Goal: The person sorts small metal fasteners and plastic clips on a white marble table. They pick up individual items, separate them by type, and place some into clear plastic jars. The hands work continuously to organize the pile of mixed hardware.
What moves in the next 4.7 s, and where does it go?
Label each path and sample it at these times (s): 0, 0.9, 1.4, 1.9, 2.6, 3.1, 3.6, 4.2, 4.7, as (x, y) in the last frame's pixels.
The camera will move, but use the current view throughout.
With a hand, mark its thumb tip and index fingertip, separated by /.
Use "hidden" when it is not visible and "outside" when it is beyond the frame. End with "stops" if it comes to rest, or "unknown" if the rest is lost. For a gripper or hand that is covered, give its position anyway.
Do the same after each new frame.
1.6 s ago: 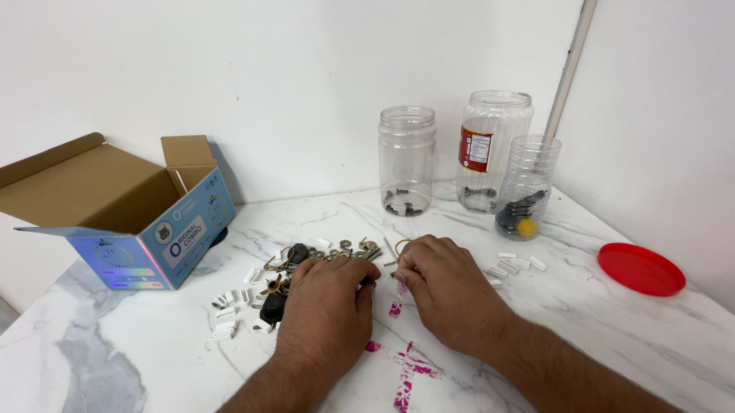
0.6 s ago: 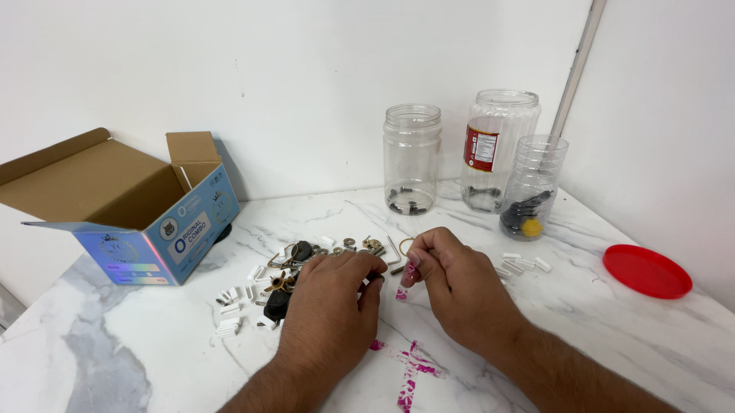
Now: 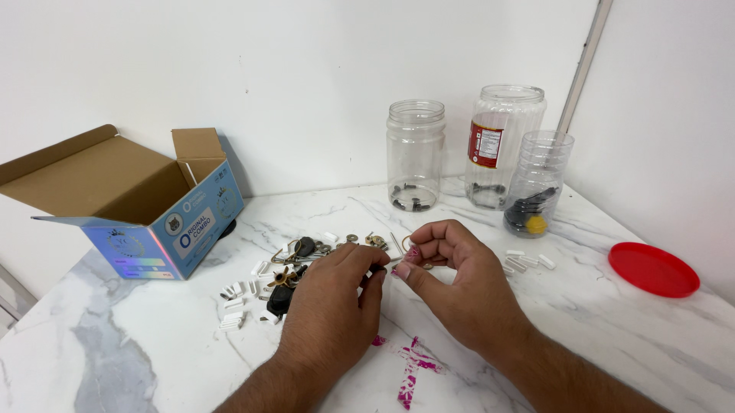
pink tape scrap: (412, 256) (417, 260) (413, 252) hidden hidden hidden (453, 352) stops
round metal washer: hidden hidden hidden hidden hidden hidden hidden (428, 263) (411, 264)
left hand: (381, 275)/(384, 264) (382, 281)/(386, 266) (382, 280)/(386, 268) (382, 280)/(384, 267) (383, 278)/(385, 267) (381, 277)/(384, 264) (381, 275)/(379, 253) (374, 272)/(370, 249) (381, 270)/(375, 255)
right hand: (404, 269)/(411, 247) (419, 255)/(403, 243) (403, 267)/(400, 254) (405, 269)/(401, 256) (406, 268)/(402, 253) (413, 257)/(399, 239) (396, 277)/(396, 253) (438, 267)/(436, 253) (409, 266)/(413, 261)

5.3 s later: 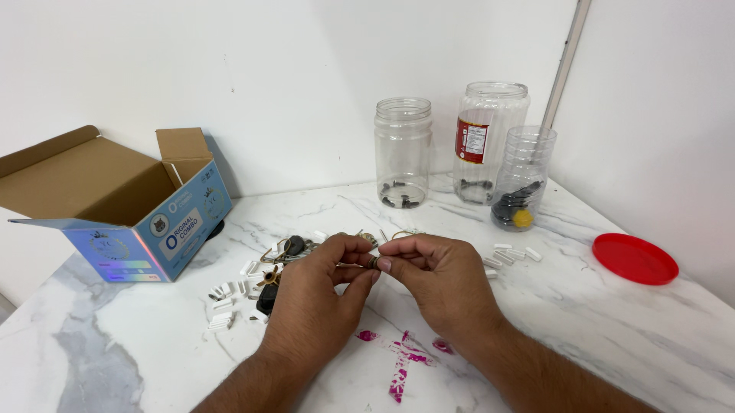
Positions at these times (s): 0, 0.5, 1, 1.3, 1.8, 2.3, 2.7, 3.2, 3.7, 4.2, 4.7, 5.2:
round metal washer: (377, 263) (376, 263) (374, 262) (374, 257) (375, 255) (377, 261) (379, 263) (379, 265) (377, 268) (365, 264) (348, 248) (342, 245)
left hand: (373, 277)/(370, 244) (376, 276)/(371, 248) (368, 275)/(365, 240) (372, 265)/(365, 253) (370, 264)/(371, 253) (378, 279)/(376, 249) (380, 280)/(377, 253) (381, 281)/(376, 258) (380, 286)/(376, 254) (370, 275)/(364, 252) (358, 255)/(346, 241) (349, 251)/(338, 241)
right hand: (383, 263)/(377, 256) (382, 264)/(379, 255) (378, 266)/(376, 262) (382, 262)/(381, 258) (381, 261)/(378, 256) (384, 263)/(375, 256) (392, 265)/(379, 256) (387, 264)/(380, 254) (384, 265)/(383, 256) (406, 258)/(401, 244) (400, 266)/(396, 264) (381, 247)/(381, 244)

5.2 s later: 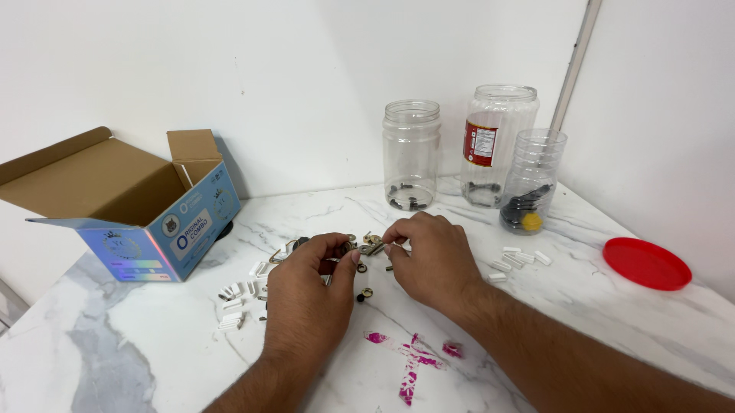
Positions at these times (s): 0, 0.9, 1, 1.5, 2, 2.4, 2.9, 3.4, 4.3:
round metal washer: (350, 247) (331, 239) (332, 239) (342, 239) (360, 243) (362, 246) (361, 247) (367, 250) (370, 263)
short steel bolt: (380, 255) (380, 255) (380, 255) (369, 238) (368, 244) (369, 246) (372, 248) (377, 253) hidden
left hand: (357, 253)/(346, 243) (341, 241)/(333, 239) (343, 243)/(333, 237) (352, 245)/(342, 241) (362, 250)/(358, 248) (362, 255)/(363, 253) (362, 255)/(366, 246) (373, 258)/(369, 244) (376, 272)/(374, 250)
right hand: (389, 249)/(389, 246) (390, 257)/(391, 252) (387, 257)/(391, 255) (376, 236)/(379, 242) (374, 243)/(365, 254) (377, 241)/(364, 249) (379, 249)/(369, 249) (384, 254)/(371, 254) (383, 260)/(374, 245)

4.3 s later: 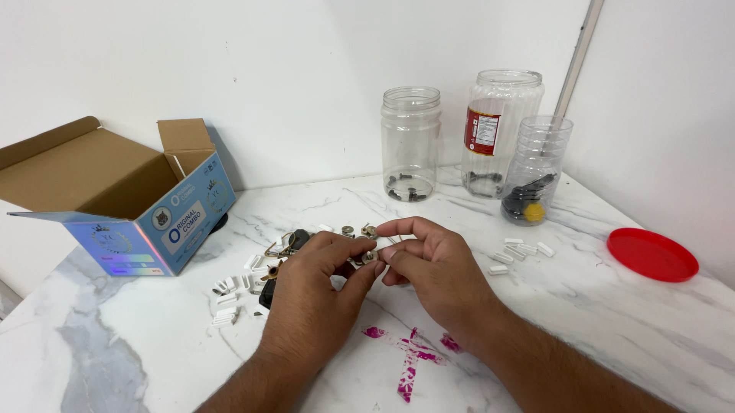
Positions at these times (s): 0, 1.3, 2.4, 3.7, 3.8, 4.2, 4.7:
left hand: (376, 267)/(374, 243) (381, 270)/(377, 248) (376, 256)/(368, 244) (378, 257)/(370, 253) (374, 258)/(368, 252) (373, 259)/(362, 260) (372, 256)/(360, 258)
right hand: (383, 254)/(374, 238) (381, 247)/(379, 254) (382, 247)/(378, 250) (384, 248)/(383, 242) stops

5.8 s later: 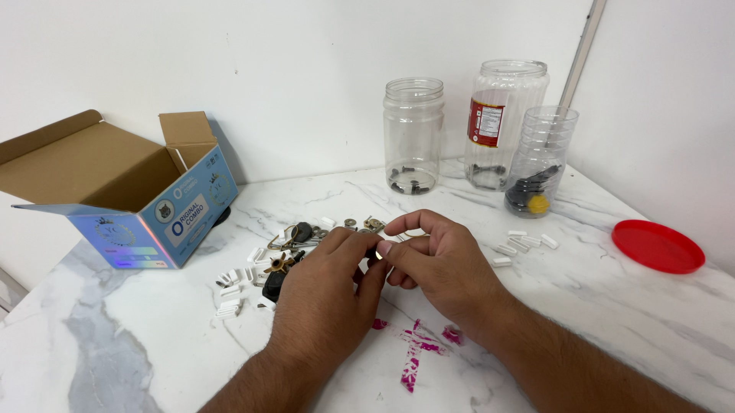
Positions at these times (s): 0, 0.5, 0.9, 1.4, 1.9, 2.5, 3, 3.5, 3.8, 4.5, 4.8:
right hand: (383, 247)/(384, 239) (387, 251)/(389, 236) (386, 249)/(388, 234) (387, 247)/(390, 232) (387, 249)/(390, 235) (386, 252)/(389, 235) (398, 239)/(384, 236) (391, 246)/(387, 236) (381, 255)/(380, 236) (382, 257)/(381, 253) (391, 248)/(396, 245)

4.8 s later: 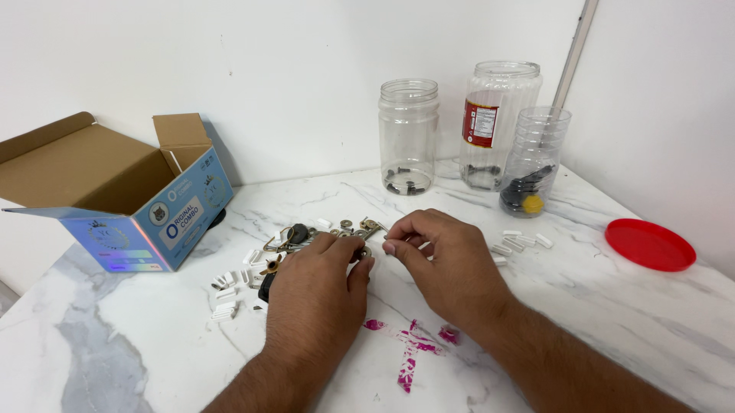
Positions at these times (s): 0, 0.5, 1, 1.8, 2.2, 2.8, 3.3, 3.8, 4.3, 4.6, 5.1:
round metal washer: hidden (373, 248) (379, 249) (380, 249) (400, 237) (386, 246) (393, 237) (433, 191) (496, 122) (501, 88) hidden
left hand: (367, 260)/(360, 246) (374, 261)/(372, 239) (378, 261)/(375, 235) (380, 265)/(377, 239) (376, 263)/(371, 244) (374, 261)/(370, 240) (371, 259)/(370, 236) (367, 251)/(359, 229) (356, 255)/(347, 235) stops
right hand: (386, 248)/(390, 246) (395, 248)/(389, 241) (385, 245)/(387, 226) (388, 245)/(387, 227) (406, 234)/(393, 226) (391, 249)/(384, 238) (394, 244)/(394, 234) (439, 200)/(439, 191) (503, 129)/(507, 124) (511, 97)/(516, 95) (516, 66)/(517, 62)

